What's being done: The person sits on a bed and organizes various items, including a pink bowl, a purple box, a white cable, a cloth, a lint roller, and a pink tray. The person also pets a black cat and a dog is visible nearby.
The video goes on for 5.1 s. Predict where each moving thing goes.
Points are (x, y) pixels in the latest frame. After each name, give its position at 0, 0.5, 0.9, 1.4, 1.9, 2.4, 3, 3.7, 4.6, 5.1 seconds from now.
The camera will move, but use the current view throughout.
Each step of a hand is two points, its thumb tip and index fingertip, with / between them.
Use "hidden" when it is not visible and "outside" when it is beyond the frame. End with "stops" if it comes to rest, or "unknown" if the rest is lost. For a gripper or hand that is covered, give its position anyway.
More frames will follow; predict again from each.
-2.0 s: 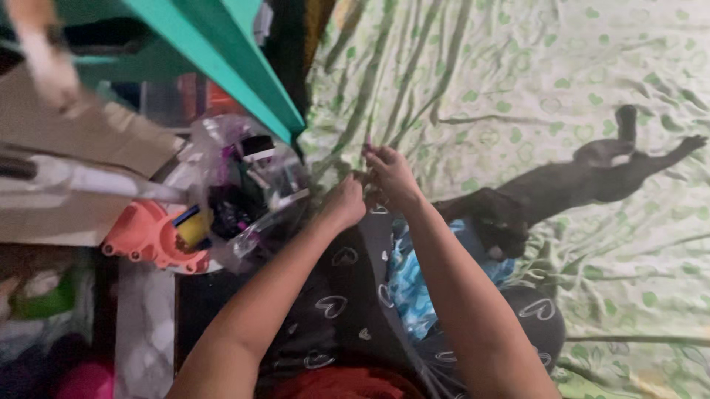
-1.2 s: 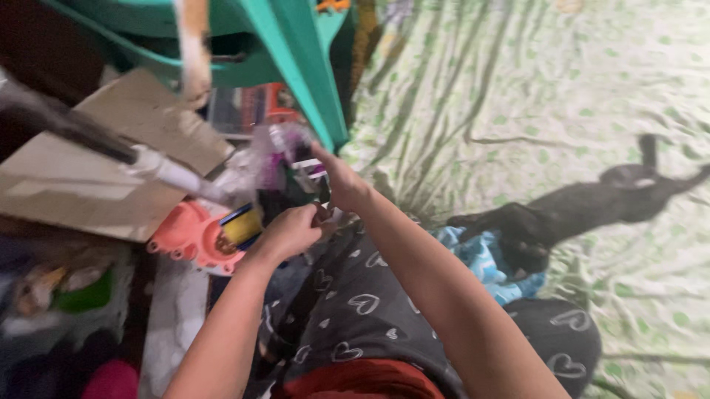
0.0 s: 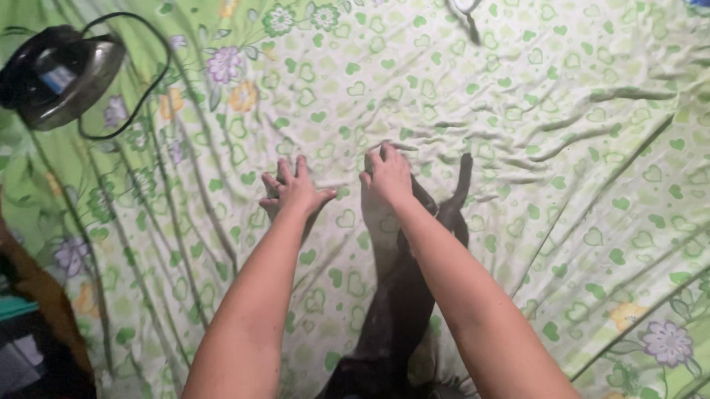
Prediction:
left hand: (335, 195)/(300, 157) (345, 184)/(298, 134) (343, 184)/(296, 136) (347, 185)/(297, 139) (410, 73)/(396, 25) (405, 80)/(390, 33) (403, 79)/(386, 33) (448, 42)/outside (444, 41)/outside (442, 38)/(397, 1)
right hand: (362, 177)/(369, 153) (412, 107)/(442, 65) (440, 84)/(473, 44) (435, 88)/(463, 49) (433, 90)/(461, 52) (435, 88)/(462, 53) (434, 84)/(462, 49) (506, 23)/(509, 19) (477, 33)/(490, 21) (483, 2)/(494, 9)

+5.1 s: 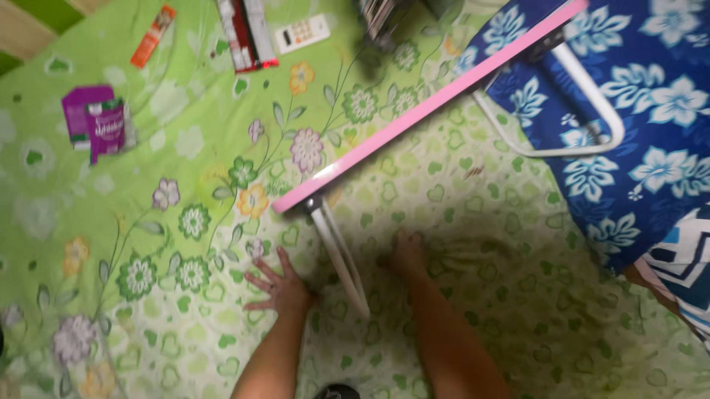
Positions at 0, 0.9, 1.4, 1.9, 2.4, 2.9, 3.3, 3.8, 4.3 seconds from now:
pink folding lap table: (433, 107) (433, 107) (416, 117) (470, 198) (466, 194) (493, 169) (519, 174) outside (531, 11)
blue hibiscus-print pillow: (621, 122) (621, 122) (621, 122) (621, 122) (621, 122) (621, 122) (621, 122) (621, 122) (652, 102)
left hand: (324, 295)/(277, 248) (328, 282)/(319, 271) (339, 276)/(350, 259) (393, 334)/(383, 333) (374, 333)/(363, 332) (383, 231)/(334, 222) (465, 203)/(377, 212) (546, 69)/(471, 54) (499, 104)/(445, 96)
right hand: (379, 237)/(396, 233) (380, 262)/(397, 241) (547, 108)/(595, 71) outside/(667, 87) (646, 120)/(611, 123) (659, 198)/(632, 171) (666, 209)/(650, 176) (590, 49)/(585, 28) (637, 178)/(685, 206)

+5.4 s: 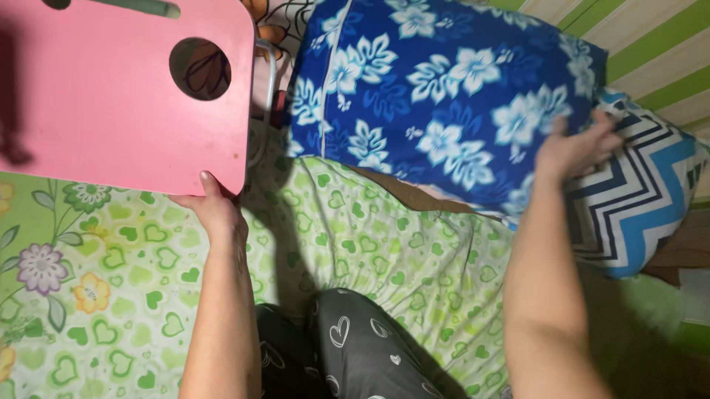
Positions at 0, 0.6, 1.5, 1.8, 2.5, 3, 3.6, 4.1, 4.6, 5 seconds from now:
pink folding lap table: (117, 94) (138, 48) (151, 51) (151, 51) (117, 16) (64, 16) outside outside outside outside
blue hibiscus-print pillow: (444, 100) (453, 109) (557, 121) (491, 109) stops
pink floral pillow: (277, 55) (277, 55) (277, 55) (277, 55) (351, 82) (330, 68) (330, 68) (330, 68) (313, 54) (369, 66)
left hand: (203, 173)/(167, 182) (221, 119)/(181, 130) (351, 139)/(350, 132) (288, 133)/(272, 129) (242, 113)/(252, 109) (190, 102)/(196, 102) (128, 76)/(92, 75) (104, 61)/(85, 64) (314, 105)/(284, 98) (387, 115)/(358, 102)
right hand: (557, 124)/(594, 117) (440, 138)/(419, 136) (520, 164)/(504, 164) (349, 142)/(363, 139) (384, 113)/(417, 138) (314, 88)/(359, 78) (162, 41)/(158, 18) (291, 63)/(303, 52) (357, 90)/(383, 65) (435, 87)/(469, 52)

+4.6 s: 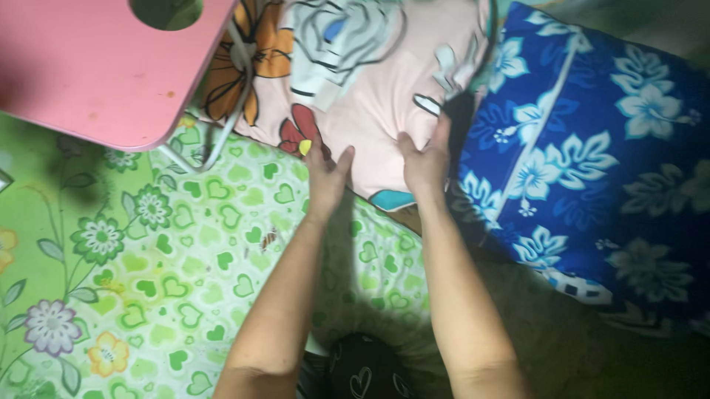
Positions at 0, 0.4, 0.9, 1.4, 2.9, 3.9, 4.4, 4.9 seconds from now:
pink folding lap table: (94, 61) (94, 61) (94, 61) (130, 49) outside outside stops
pink floral pillow: (355, 89) (426, 117) (431, 104) (435, 100) (390, 101) stops
left hand: (353, 150)/(316, 135) (442, 175)/(405, 148) (322, 179)/(309, 165) (181, 141)/(192, 135) (134, 57)/(88, 34) (182, 72)/(158, 73) (211, 185)/(175, 170) (148, 330)/(106, 329)
right hand: (406, 137)/(440, 110) (506, 151)/(556, 117) (368, 152)/(382, 112) (354, 80)/(360, 60) outside (192, 34)/(199, 26) (225, 191)/(213, 171) (228, 189)/(216, 170)

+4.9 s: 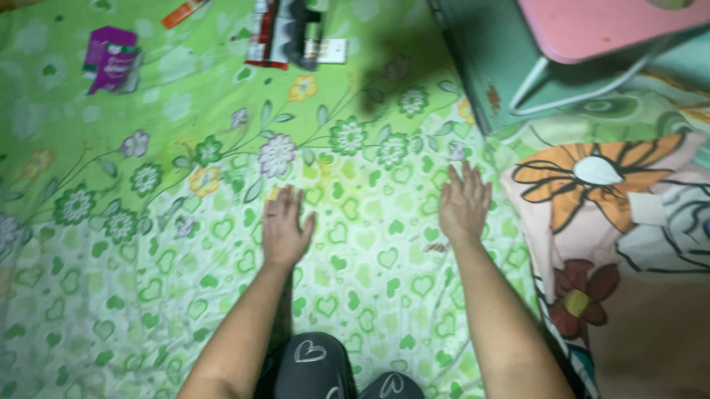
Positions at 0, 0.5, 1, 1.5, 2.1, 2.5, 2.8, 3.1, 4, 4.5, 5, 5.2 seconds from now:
red KitKat wrapper: (270, 33) (270, 33) (270, 33) (266, 168) (274, 165) (275, 174) (277, 185) (277, 186) (246, 228) (123, 346) outside outside
white remote control: (326, 50) (326, 50) (326, 50) (326, 50) (326, 50) (326, 50) (326, 50) (317, 49) (324, 250) (181, 311) (59, 327) outside
left hand: (314, 215)/(299, 189) (243, 203)/(224, 186) (252, 205)/(235, 187) (254, 207)/(230, 187) (265, 211)/(243, 186) (264, 214)/(250, 189) (263, 215)/(253, 191) (266, 214)/(252, 190) (223, 262)/(218, 254) (83, 381)/(85, 379) outside outside
right hand: (446, 187)/(453, 167) (269, 147)/(267, 126) (273, 75)/(272, 64) (269, 221)/(265, 207) (263, 165)/(279, 131) (265, 202)/(267, 179) (281, 160)/(281, 148) (331, 72)/(328, 36) (333, 269)/(342, 235) (192, 332)/(192, 293) (76, 351)/(76, 315) outside

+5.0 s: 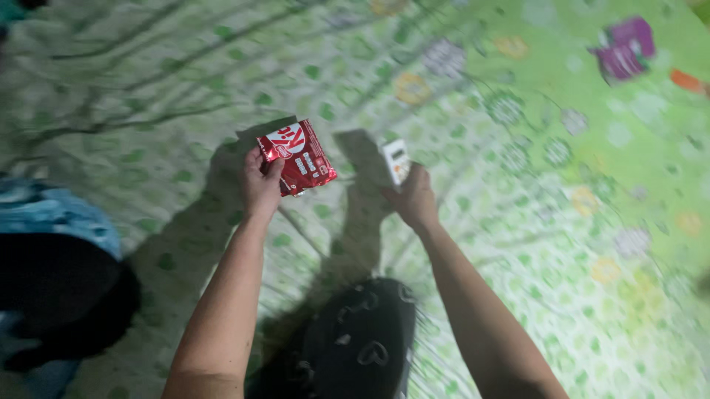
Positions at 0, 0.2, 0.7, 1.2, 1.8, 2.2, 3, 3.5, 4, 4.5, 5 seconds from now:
red KitKat wrapper: (297, 156) (190, 136) (179, 128) (172, 135) (178, 137) (165, 153) hidden hidden hidden hidden hidden
white remote control: (397, 165) (278, 139) (289, 124) outside outside hidden hidden hidden hidden hidden hidden
left hand: (280, 159)/(266, 144) (184, 148)/(149, 132) (174, 138)/(169, 118) (168, 140)/(164, 124) (170, 144)/(168, 129) (174, 168)/(147, 144) unknown
right hand: (386, 192)/(411, 170) (288, 166)/(306, 126) (299, 156)/(309, 121) outside outside (175, 137)/(195, 116) outside unknown

